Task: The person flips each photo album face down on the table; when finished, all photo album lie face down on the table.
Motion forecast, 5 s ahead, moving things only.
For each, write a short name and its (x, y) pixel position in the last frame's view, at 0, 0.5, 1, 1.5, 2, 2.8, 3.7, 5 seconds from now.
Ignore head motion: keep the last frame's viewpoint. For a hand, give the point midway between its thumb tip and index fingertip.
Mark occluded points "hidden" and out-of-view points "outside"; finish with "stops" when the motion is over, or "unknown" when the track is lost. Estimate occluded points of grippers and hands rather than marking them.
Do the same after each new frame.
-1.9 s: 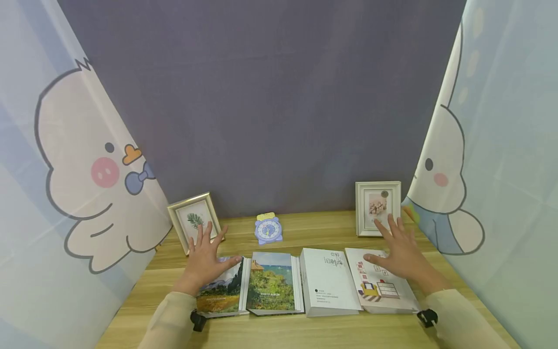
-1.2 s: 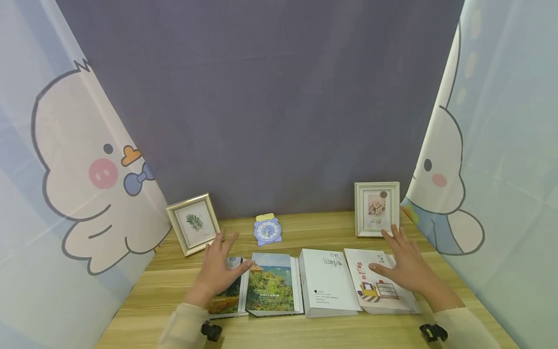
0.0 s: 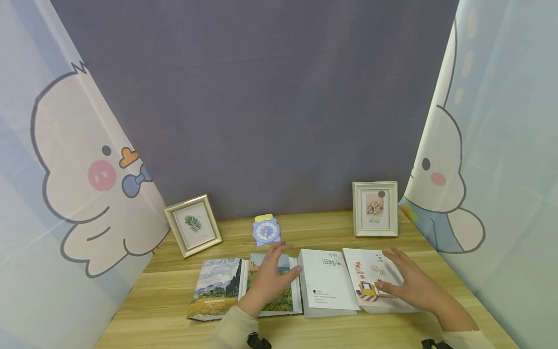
pink-spined photo album with cartoon room cover: (378, 280) (378, 280) (378, 280) (378, 280) (378, 280) (378, 279) (377, 275) (369, 271)
left hand: (297, 260) (321, 266) (334, 269) (344, 275) (352, 282) (360, 284) (365, 288) (365, 278)
right hand: (383, 274) (385, 281) (387, 286) (385, 288) (384, 291) (383, 290) (383, 280) (382, 278)

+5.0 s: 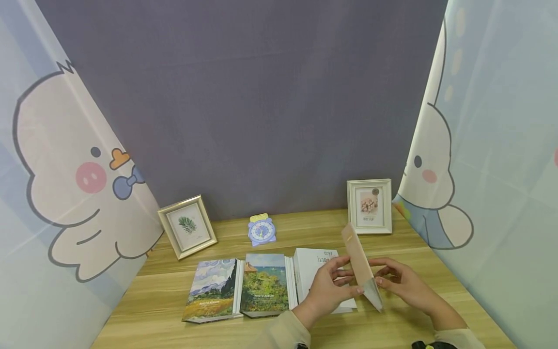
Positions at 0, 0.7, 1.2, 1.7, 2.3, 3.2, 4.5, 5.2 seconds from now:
pink-spined photo album with cartoon room cover: (364, 269) (371, 267) (376, 270) (380, 270) stops
left hand: (360, 276) (370, 285) (374, 296) (382, 309) (387, 316) (387, 316) (383, 318) (356, 297)
right hand: (377, 275) (390, 263) (397, 263) (404, 265) (407, 266) (409, 271) (409, 274) (386, 267)

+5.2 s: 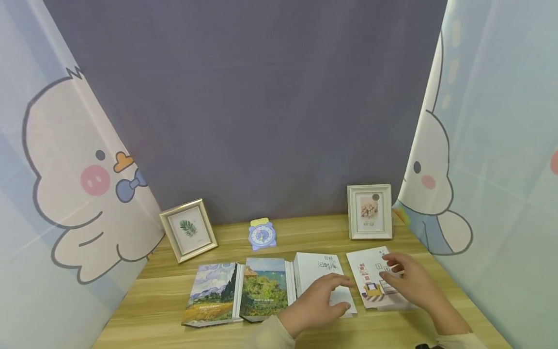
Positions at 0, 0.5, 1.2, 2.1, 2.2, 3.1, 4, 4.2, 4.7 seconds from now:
left hand: (356, 301) (324, 290) (300, 286) (298, 294) (299, 294) (305, 301) (303, 298) stops
right hand: (386, 272) (361, 272) (344, 279) (337, 293) (336, 294) (337, 299) (335, 298) stops

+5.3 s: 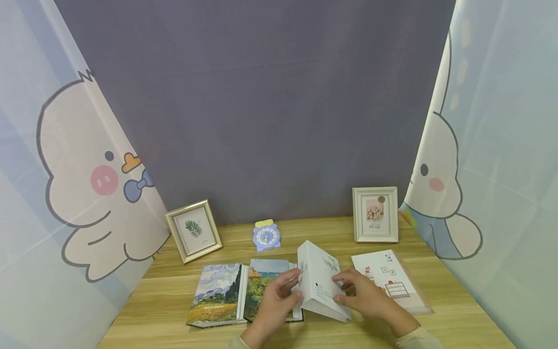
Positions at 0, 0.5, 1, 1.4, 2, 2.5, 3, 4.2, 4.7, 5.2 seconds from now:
white photo album with black lettering: (323, 282) (320, 281) (318, 281) (317, 281) (317, 281) (319, 280) (323, 280) (332, 279) stops
left hand: (301, 288) (298, 285) (298, 283) (301, 283) (304, 287) (308, 289) (313, 295) (324, 298) (326, 301) (327, 304)
right hand: (334, 295) (332, 294) (330, 294) (329, 292) (328, 289) (330, 286) (335, 282) (346, 273) (350, 273) (352, 274)

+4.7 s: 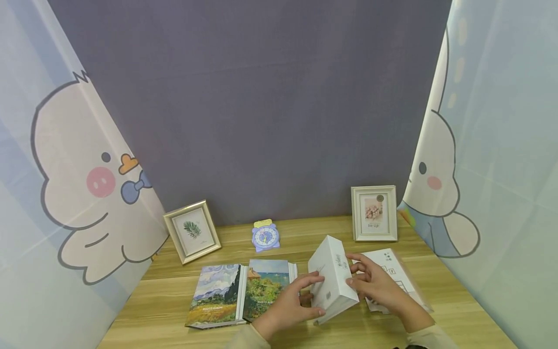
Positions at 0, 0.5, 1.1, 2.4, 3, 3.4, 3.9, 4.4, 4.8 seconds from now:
left hand: (326, 301) (326, 304) (326, 305) (325, 309) (325, 313) (325, 313) (324, 310) (311, 297) (300, 294)
right hand: (349, 273) (351, 273) (352, 274) (354, 283) (354, 288) (354, 289) (354, 286) (352, 278) (340, 277)

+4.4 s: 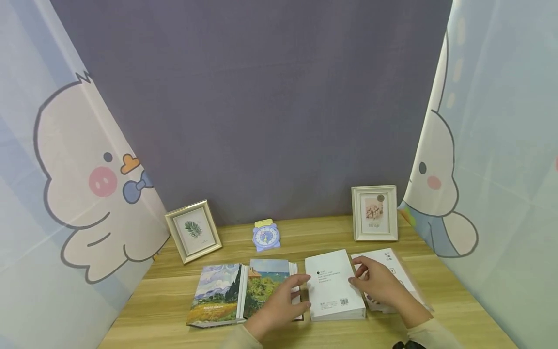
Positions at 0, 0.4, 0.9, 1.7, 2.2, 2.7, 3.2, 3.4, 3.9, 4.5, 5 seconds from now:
left hand: (311, 296) (300, 293) (282, 288) (254, 281) (250, 285) (250, 288) (251, 287) (250, 287) (248, 280) (246, 277) (248, 274)
right hand: (352, 277) (340, 276) (318, 281) (290, 293) (280, 302) (279, 309) (279, 310) (279, 310) (277, 307) (275, 304) (274, 302)

